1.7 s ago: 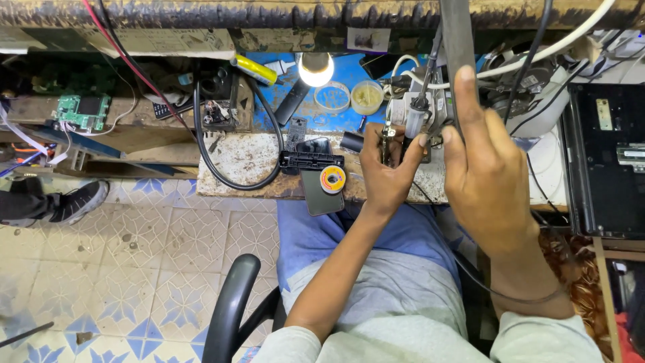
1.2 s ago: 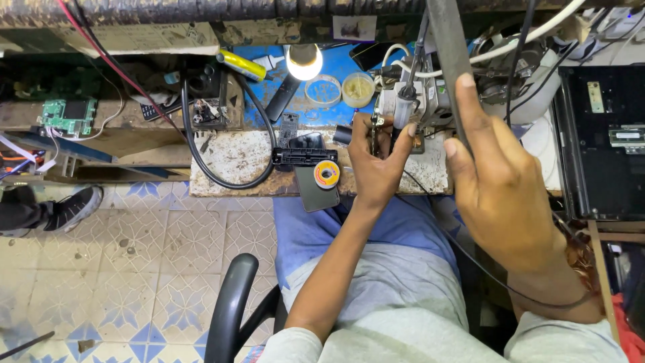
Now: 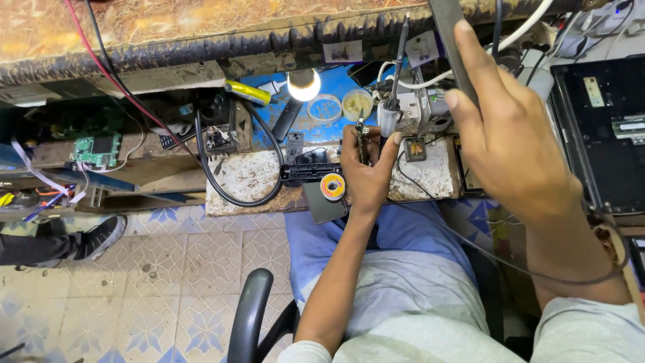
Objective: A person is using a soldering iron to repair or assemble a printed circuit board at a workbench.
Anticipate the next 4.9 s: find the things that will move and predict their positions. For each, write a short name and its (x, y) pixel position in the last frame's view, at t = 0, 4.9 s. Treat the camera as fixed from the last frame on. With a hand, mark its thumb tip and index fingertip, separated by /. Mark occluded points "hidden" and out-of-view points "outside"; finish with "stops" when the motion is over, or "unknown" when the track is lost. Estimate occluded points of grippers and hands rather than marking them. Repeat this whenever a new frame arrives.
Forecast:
green printed circuit board: (362, 142) (289, 154)
soldering iron with grey and black handle: (389, 115) (438, 195)
solder spool with orange label: (333, 187) (309, 155)
left hand: (394, 136)/(378, 140) (307, 145)/(308, 148)
right hand: (453, 94)/(463, 20) (423, 186)/(431, 184)

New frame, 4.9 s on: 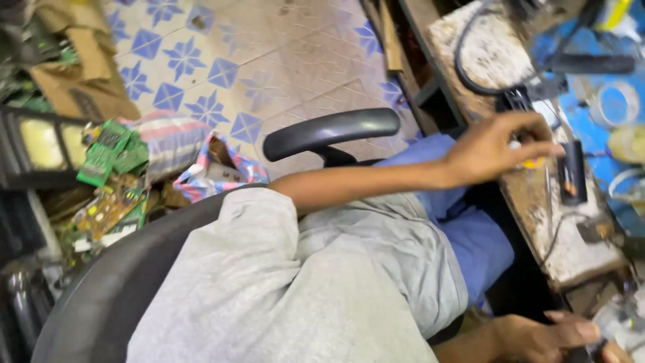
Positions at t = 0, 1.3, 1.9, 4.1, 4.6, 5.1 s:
green printed circuit board: (526, 135) (511, 132) (513, 137) hidden hidden (507, 87)
soldering iron with grey and black handle: (590, 351) (528, 253) (526, 255) hidden hidden hidden
solder spool with orange label: (532, 159) (520, 159) (522, 163) hidden hidden (499, 100)
left hand: (556, 155)/(542, 153) (518, 167)/(540, 145) (522, 171)/(542, 152) unknown
right hand: (596, 330)/(596, 336) (542, 270)/(537, 272) (541, 270)/(537, 273) unknown

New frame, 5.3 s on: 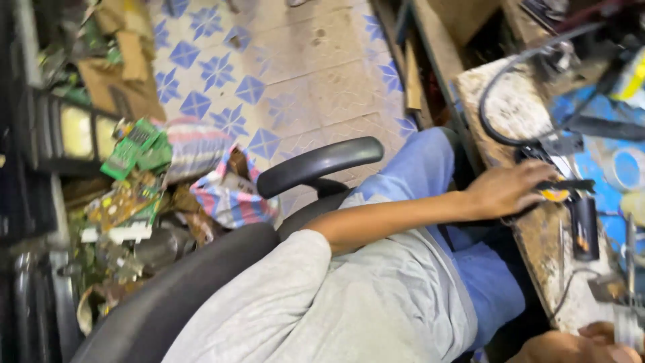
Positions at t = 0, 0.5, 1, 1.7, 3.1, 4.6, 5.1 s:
green printed circuit board: (562, 186) (611, 195) (644, 173) (623, 189) (610, 232) (618, 231) (607, 224)
soldering iron with grey and black handle: (629, 328) outside outside outside outside outside (633, 355)
solder spool with orange label: (553, 193) (563, 218) stops
left hand: (546, 202)/(558, 179) (617, 186)/(604, 221) outside/(627, 204) (644, 173)/outside (632, 221)/(622, 256) (634, 218)/(606, 250) (618, 212)/(603, 236)
right hand: (623, 348)/(634, 318) outside outside outside outside outside outside

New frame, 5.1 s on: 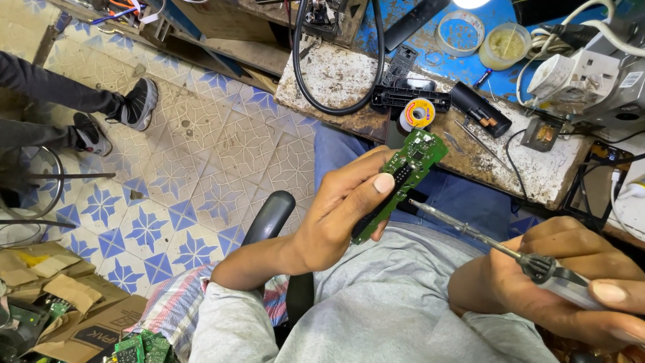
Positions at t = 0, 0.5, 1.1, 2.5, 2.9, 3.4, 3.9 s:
green printed circuit board: (399, 186) (389, 174) (390, 177) (395, 179) (397, 179) (400, 180) (403, 180)
soldering iron with grey and black handle: (548, 273) (534, 276) (520, 270) (522, 272) (524, 277) stops
left hand: (387, 178)/(415, 187) (371, 161)/(429, 142) (376, 167)/(431, 142) (380, 169)/(433, 149) (382, 170)/(435, 151) (386, 172)/(435, 152) (389, 172)/(439, 153)
right hand: (622, 328)/(585, 279) (609, 342)/(552, 291) (586, 342)/(561, 285) (587, 343)/(559, 283) (588, 351)/(553, 288) (586, 349)/(556, 287) (583, 355)/(557, 290)

